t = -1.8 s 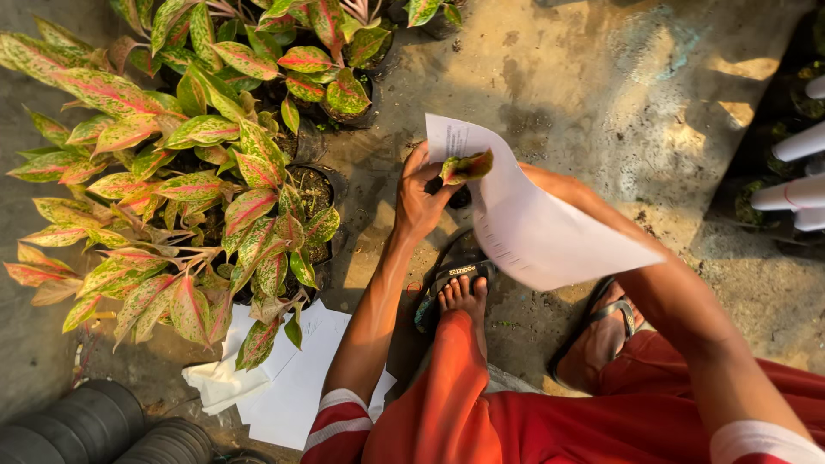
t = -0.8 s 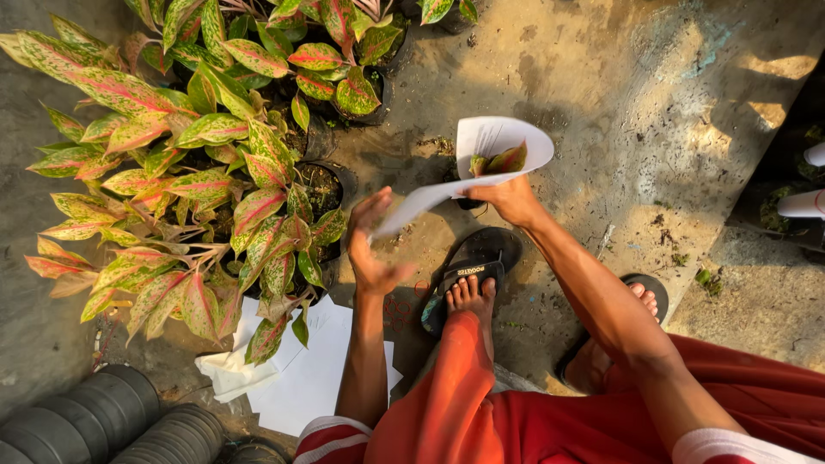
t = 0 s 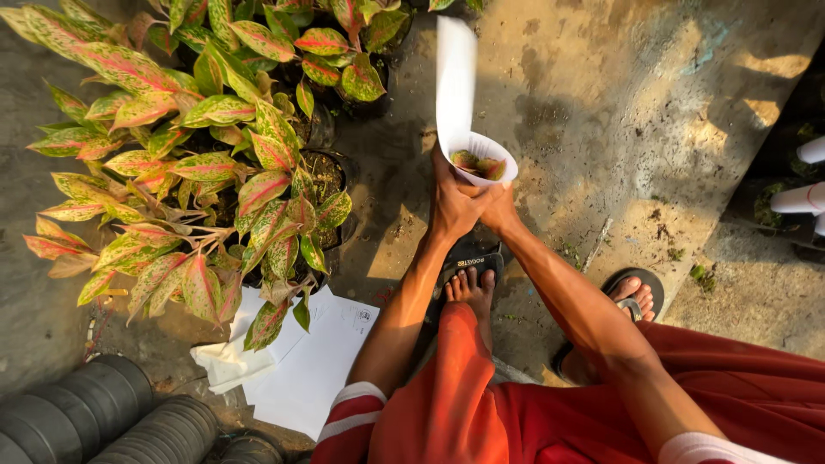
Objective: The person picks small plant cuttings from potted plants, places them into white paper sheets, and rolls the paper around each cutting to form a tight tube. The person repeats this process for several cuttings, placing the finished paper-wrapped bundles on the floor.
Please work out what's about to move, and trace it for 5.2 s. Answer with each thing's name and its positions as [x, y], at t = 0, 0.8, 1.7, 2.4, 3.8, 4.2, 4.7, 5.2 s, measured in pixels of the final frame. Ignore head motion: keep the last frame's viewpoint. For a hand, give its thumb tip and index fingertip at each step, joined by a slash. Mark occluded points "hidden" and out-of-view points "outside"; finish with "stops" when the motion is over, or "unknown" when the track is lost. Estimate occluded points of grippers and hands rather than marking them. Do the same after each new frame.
white paper sheet: [462, 122] [493, 129] [501, 139] [499, 160] [472, 165] [489, 153] [479, 157] [480, 153]
small speckled plant in black polybag: [478, 165] [468, 145] [457, 143] [464, 144] [500, 155] [500, 158] [483, 159] [484, 152]
left hand: [503, 185]/[453, 136] [490, 152]/[452, 131] [480, 142]/[439, 115] [486, 156]/[470, 137] [443, 213]/[409, 194] [493, 179]/[470, 139] [496, 188]/[482, 155] [496, 176]/[487, 159]
right hand: [456, 184]/[459, 168] [507, 180]/[505, 170] [507, 192]/[507, 183] [491, 216]/[493, 211] [459, 182]/[466, 160] [460, 189]/[462, 161] [419, 295]/[411, 282] [412, 289]/[413, 277]

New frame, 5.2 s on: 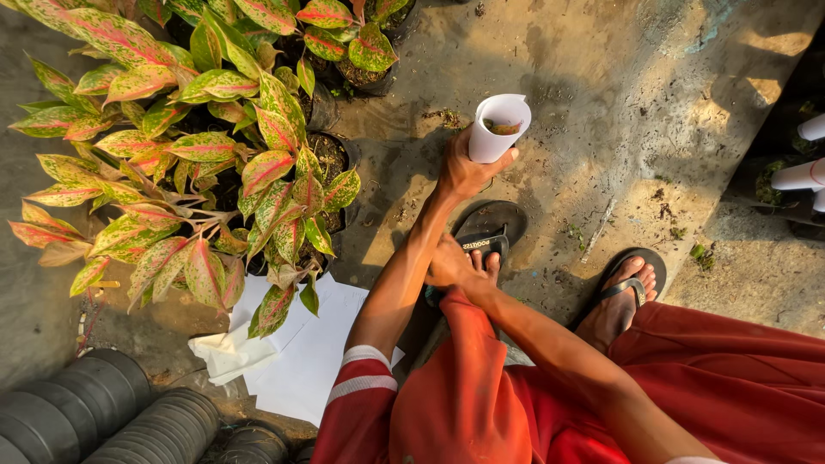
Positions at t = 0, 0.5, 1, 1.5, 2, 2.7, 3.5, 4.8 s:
white paper sheet: [498, 129] [501, 126] [480, 122] [497, 146] [498, 133] [487, 134] outside hidden
small speckled plant in black polybag: [501, 128] [505, 123] [482, 120] [505, 140] [498, 131] [486, 137] [731, 12] hidden
left hand: [514, 153]/[504, 135] [520, 154]/[513, 132] [508, 148]/[500, 136] [514, 154]/[501, 139] [512, 146]/[474, 101] [518, 149]/[459, 92] [478, 169]/[436, 136] [354, 218]/[358, 219]
right hand: [419, 270]/[420, 259] [530, 152]/[543, 146] [534, 157]/[556, 151] [482, 177]/[509, 114] [469, 172]/[490, 114] [502, 170]/[527, 117] [753, 36]/[741, 44] [415, 191]/[417, 197]

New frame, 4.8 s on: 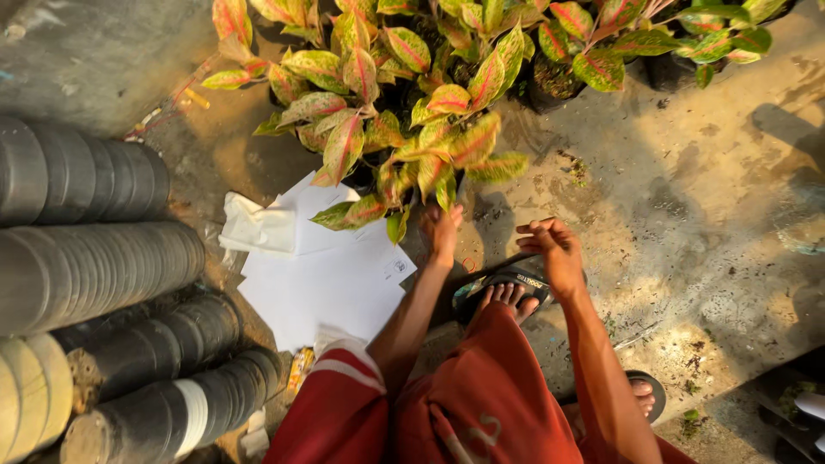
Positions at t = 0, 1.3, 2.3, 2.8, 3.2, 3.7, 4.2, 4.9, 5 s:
small speckled plant in black polybag: [451, 157] [619, 231] [619, 231] [619, 231] [619, 231] [619, 231] [641, 237] [660, 227] [663, 226]
white paper sheet: [342, 277] [342, 277] [396, 280] [427, 279] [413, 288] [411, 283] [424, 275] stops
left hand: [447, 207]/[446, 210] [490, 270]/[488, 260] [432, 254]/[424, 239] [455, 246]/[457, 240] [432, 244]/[429, 243] [476, 244]/[483, 225] [627, 251]/[617, 207] [651, 223]/[649, 187] [655, 225]/[657, 193]
right hand: [536, 225]/[532, 230] [588, 251]/[586, 254] [501, 270]/[499, 266] [491, 276]/[490, 272] [492, 301]/[492, 291] [578, 264]/[569, 273] [746, 281]/[738, 283] [676, 242]/[693, 219] [676, 239]/[691, 218]

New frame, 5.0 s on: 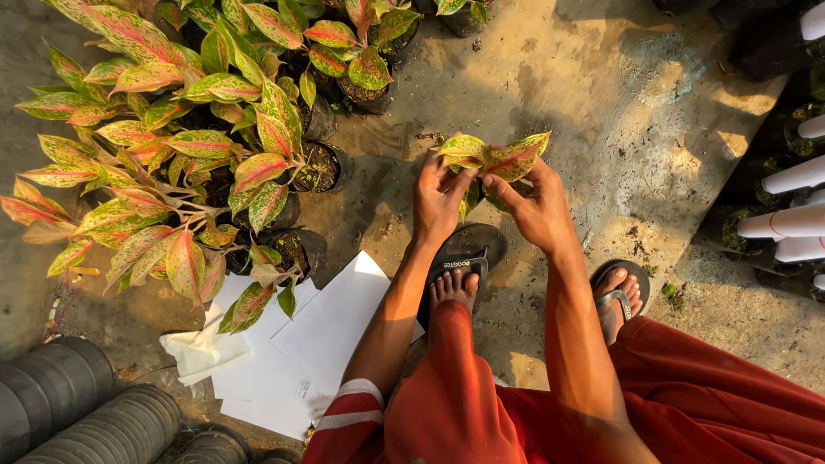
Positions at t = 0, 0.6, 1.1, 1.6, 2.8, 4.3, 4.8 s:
left hand: [471, 170]/[460, 139] [486, 160]/[483, 143] [474, 167]/[478, 143] [486, 183]/[490, 161] [479, 167]/[489, 159] [483, 166]/[487, 140] [466, 209]/[450, 181]
right hand: [485, 178]/[491, 149] [497, 169]/[495, 156] [491, 170]/[489, 164] [491, 166]/[500, 162] [489, 172]/[493, 172] [483, 173]/[497, 167] [488, 167]/[507, 165]

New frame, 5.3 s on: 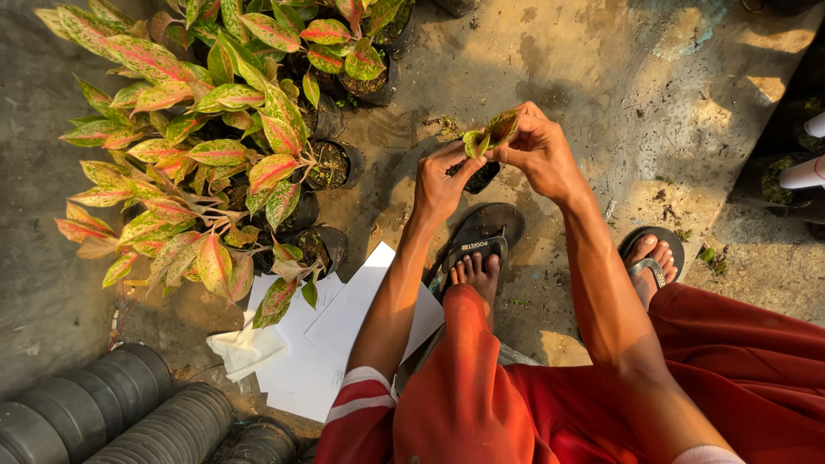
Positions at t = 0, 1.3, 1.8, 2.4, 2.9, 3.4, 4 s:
small speckled plant in black polybag: [483, 146] [463, 142] [459, 151] [465, 147] [471, 143] [461, 148] [460, 144]
white paper sheet: [367, 307] [472, 239] [701, 123] [716, 114] [817, 134] [650, 90] [545, 126]
left hand: [482, 162]/[484, 150] [468, 142]/[465, 134] [462, 148]/[460, 141] [467, 143]/[465, 138] [470, 143]/[467, 130] [465, 146]/[463, 136] [464, 148]/[457, 136]
right hand: [489, 152]/[489, 138] [530, 221]/[523, 215] [784, 100]/[770, 93] [755, 106]/[733, 80] outside [782, 76]/[776, 61] [654, 135]/[646, 124]

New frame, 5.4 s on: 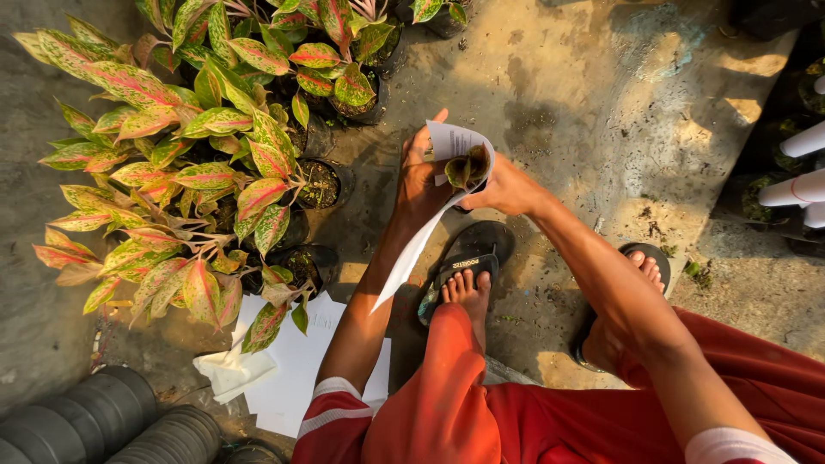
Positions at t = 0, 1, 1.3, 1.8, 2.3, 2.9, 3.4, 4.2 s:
small speckled plant in black polybag: [467, 171] [461, 173] [463, 178] [458, 180] [453, 162] [456, 150] [477, 154] [467, 153]
white paper sheet: [436, 200] [412, 166] [443, 144] [476, 139] [485, 151] [477, 166] [478, 168] [470, 154]
left hand: [465, 174]/[465, 157] [368, 156]/[360, 141] [416, 121]/[392, 98] [497, 184]/[482, 171] [487, 160]/[478, 158] [482, 158]/[473, 143] [464, 162]/[455, 115] [501, 171]/[478, 140]
right hand: [461, 206]/[449, 160] [453, 207]/[444, 172] [453, 203]/[446, 179] [461, 195]/[457, 176] [527, 181]/[535, 167] [488, 244]/[487, 233] [476, 207]/[475, 119] [464, 199]/[467, 149]

